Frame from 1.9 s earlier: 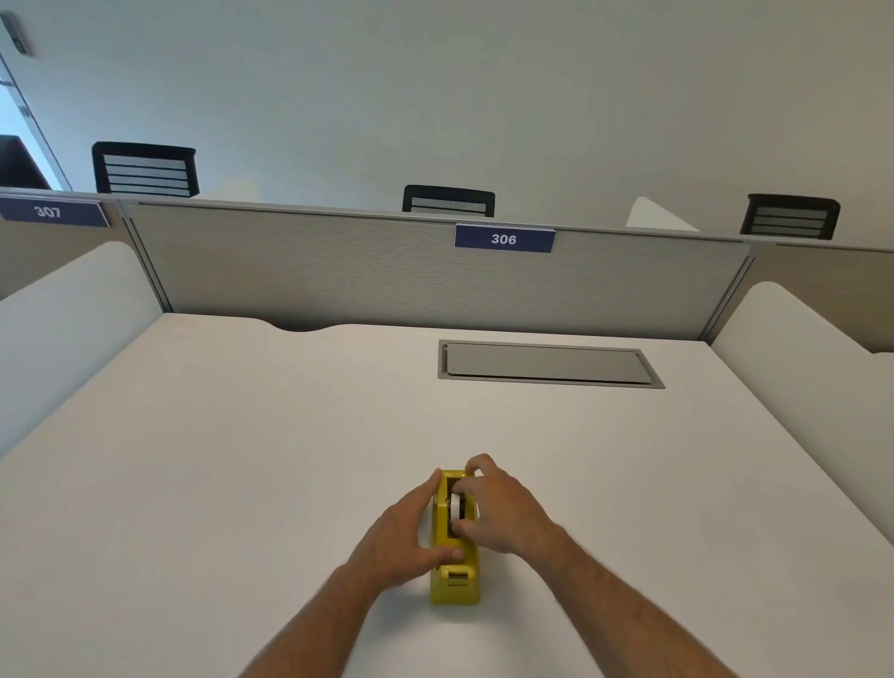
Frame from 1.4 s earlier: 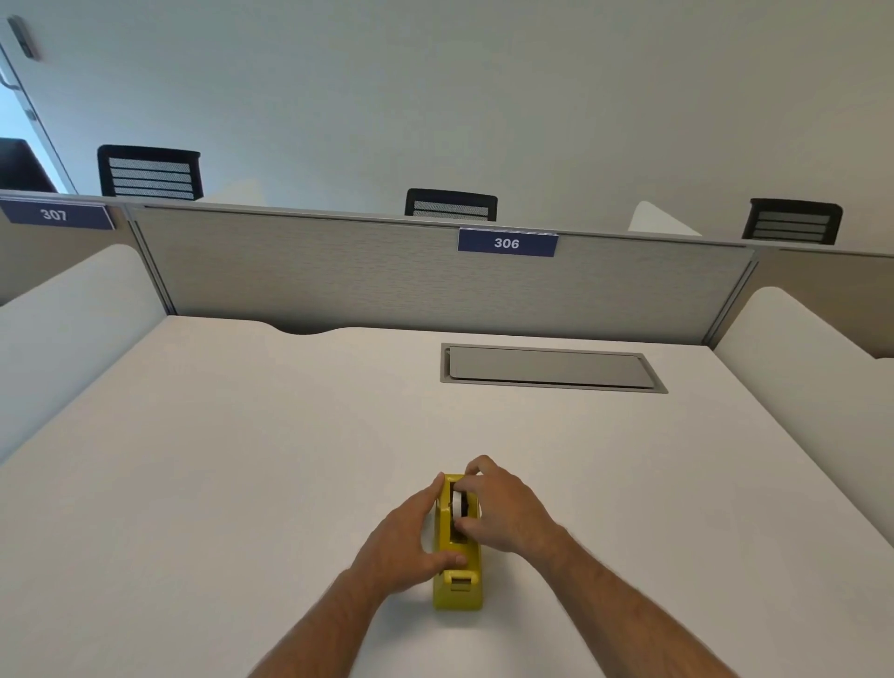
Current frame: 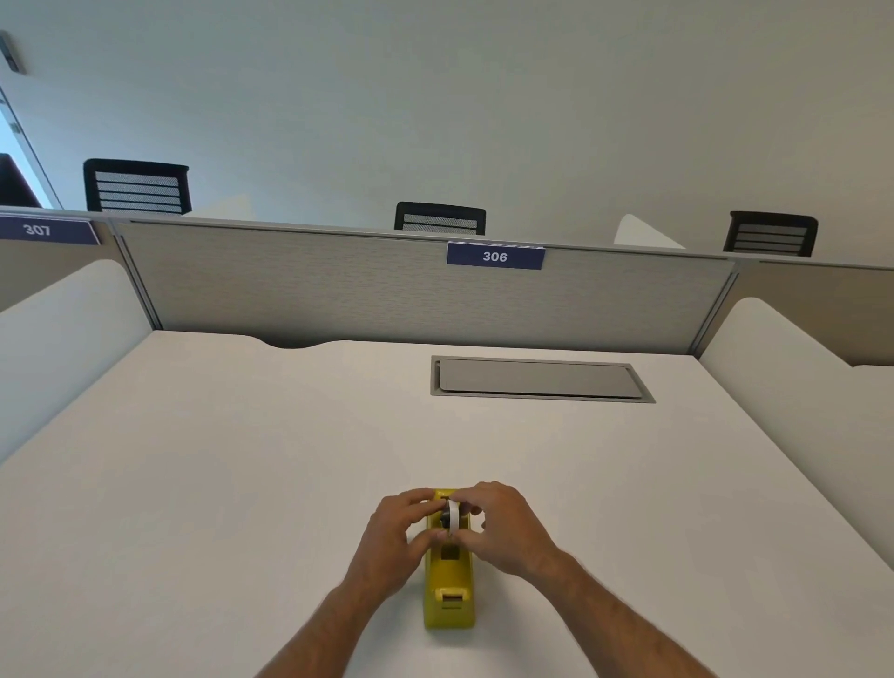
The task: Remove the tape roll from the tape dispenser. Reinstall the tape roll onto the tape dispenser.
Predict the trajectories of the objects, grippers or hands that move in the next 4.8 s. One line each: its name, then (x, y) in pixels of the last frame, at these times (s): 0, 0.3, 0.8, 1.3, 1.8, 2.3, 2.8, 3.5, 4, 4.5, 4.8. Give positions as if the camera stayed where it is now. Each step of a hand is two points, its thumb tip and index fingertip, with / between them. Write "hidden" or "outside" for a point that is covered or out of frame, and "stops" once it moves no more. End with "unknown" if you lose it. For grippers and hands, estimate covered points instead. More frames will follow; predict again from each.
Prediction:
white tape roll: (454, 516) (459, 514) (467, 502) (472, 496) (471, 493) (478, 502) (481, 509) (507, 504) (512, 517) stops
black tape spindle: (446, 517) (449, 515) (460, 500) (476, 497) (464, 495) (467, 499) (469, 512) (467, 498) stops
left hand: (442, 529)/(446, 499) (448, 528)/(453, 501) (457, 513)/(463, 484) (462, 509)/(469, 480) (465, 505)/(468, 481) (470, 511)/(475, 491) (465, 514)/(472, 502) (466, 509)/(463, 486) (464, 513)/(462, 491) stops
right hand: (444, 530)/(441, 499) (453, 532)/(450, 496) (468, 526)/(463, 488) (468, 522)/(475, 480) (470, 519)/(474, 491) (474, 522)/(473, 485) (479, 519)/(470, 494) (493, 514)/(506, 486) (493, 522)/(513, 507) (508, 560)/(528, 522) (510, 564)/(521, 526)

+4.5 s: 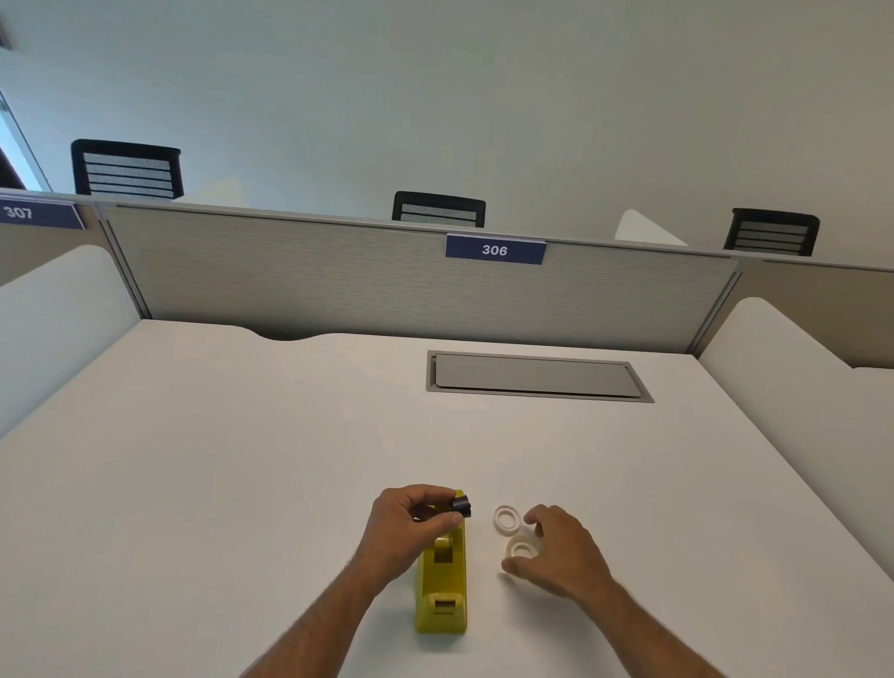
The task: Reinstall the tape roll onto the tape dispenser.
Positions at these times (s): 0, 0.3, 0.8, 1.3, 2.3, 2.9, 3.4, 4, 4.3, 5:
clear yellowish tape roll: (521, 551) (521, 554) (482, 515) (470, 515) (466, 527) (465, 524) (465, 527) (461, 523) (454, 515) (459, 522)
black tape spindle: (460, 506) (459, 507) (467, 509) (464, 513) (461, 522) (460, 523) (463, 527) (460, 525) (461, 514) (464, 524)
left hand: (460, 518)/(458, 497) (459, 518)/(458, 496) (462, 521)/(461, 496) (461, 523)/(463, 498) (454, 523)/(462, 510) (453, 535)/(464, 508) (457, 539)/(471, 509) (450, 531)/(462, 507) (465, 529)/(452, 495) (469, 534)/(464, 508)
right hand: (502, 563)/(524, 523) (505, 568)/(516, 528) (477, 539)/(479, 497) (467, 537)/(470, 491) (470, 553)/(465, 501) (466, 544)/(464, 497) (466, 533)/(462, 507) (462, 523)/(454, 502) (464, 511)/(449, 498) (470, 508)/(453, 517)

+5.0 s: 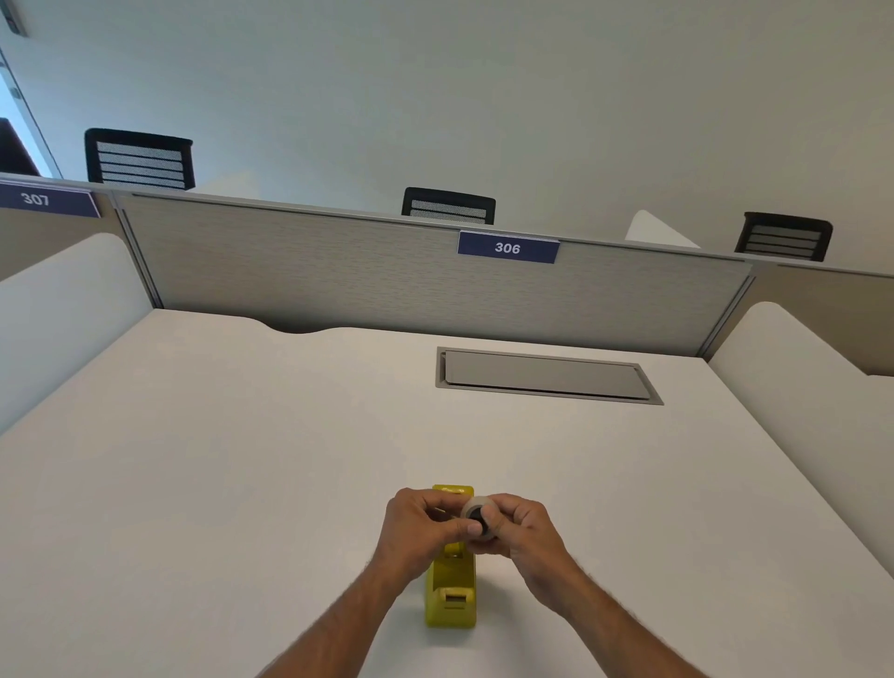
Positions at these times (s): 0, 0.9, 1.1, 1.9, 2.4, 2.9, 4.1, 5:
clear yellowish tape roll: (478, 517) (479, 516) (479, 512) (464, 503) (457, 509) (454, 519) stops
black tape spindle: (476, 520) hidden hidden hidden (464, 508) (461, 519) stops
left hand: (482, 530)/(476, 504) (491, 524)/(474, 510) (489, 522)/(473, 505) (456, 502)/(460, 488) (452, 512)/(458, 493) (446, 526)/(448, 510) (445, 527)/(450, 517) (445, 528)/(448, 508)
right hand: (482, 504)/(465, 513) (482, 501)/(463, 510) (482, 498)/(465, 507) (472, 509)/(463, 488) (462, 520)/(461, 496) (458, 535)/(454, 506) (454, 529)/(452, 504) (454, 523)/(445, 504)

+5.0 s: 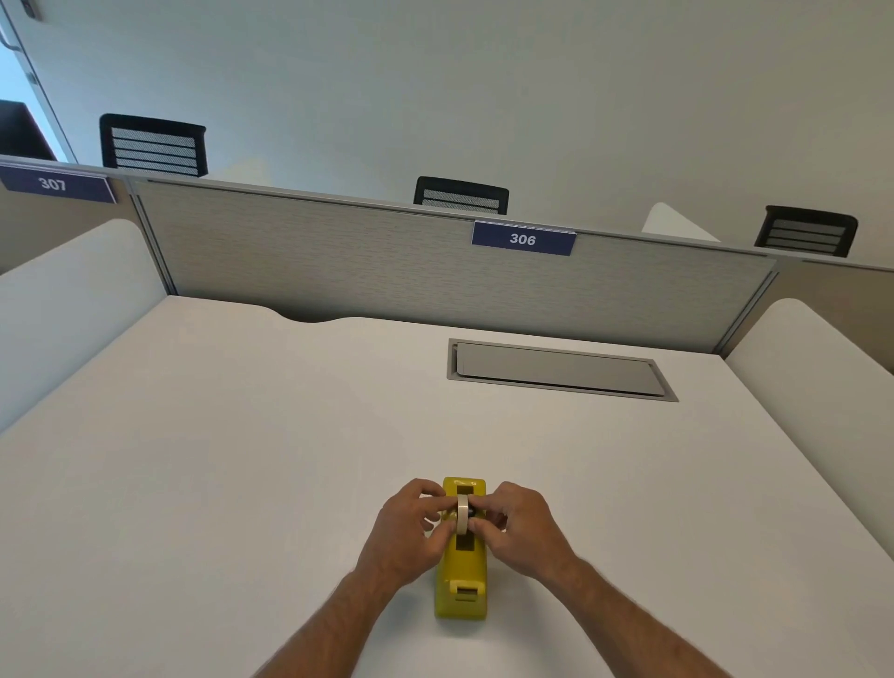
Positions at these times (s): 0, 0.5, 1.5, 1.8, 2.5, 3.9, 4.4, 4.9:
left hand: (457, 521)/(460, 500) (457, 528)/(461, 490) (475, 540)/(468, 488) (475, 536)/(470, 494) (477, 538)/(471, 495) (472, 540)/(468, 494) stops
right hand: (466, 516)/(457, 497) (459, 534)/(460, 487) (467, 524)/(461, 505) (469, 519)/(462, 502) (470, 515)/(466, 510) (465, 511)/(463, 510) (460, 526)/(459, 508) (463, 515)/(461, 506)

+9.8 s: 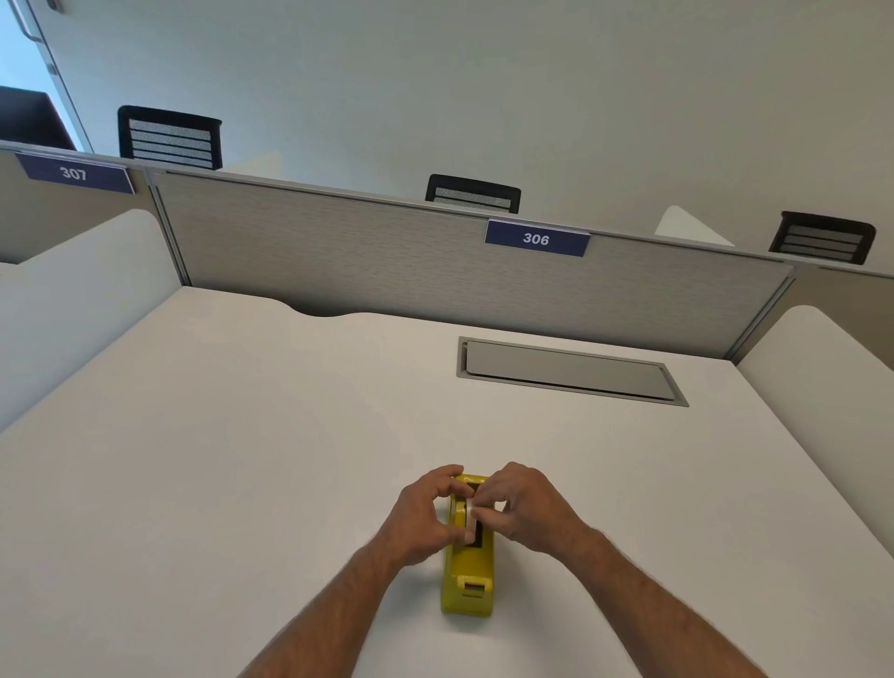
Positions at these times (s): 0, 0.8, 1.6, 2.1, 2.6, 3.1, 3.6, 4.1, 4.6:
right hand: (472, 507)/(467, 507) (470, 499)/(468, 499) (468, 496)/(468, 498) (468, 497)/(468, 499) (468, 492)/(469, 497) (471, 499)/(467, 500) (471, 491)/(474, 494) (473, 485)/(477, 487) (477, 483)/(482, 483)

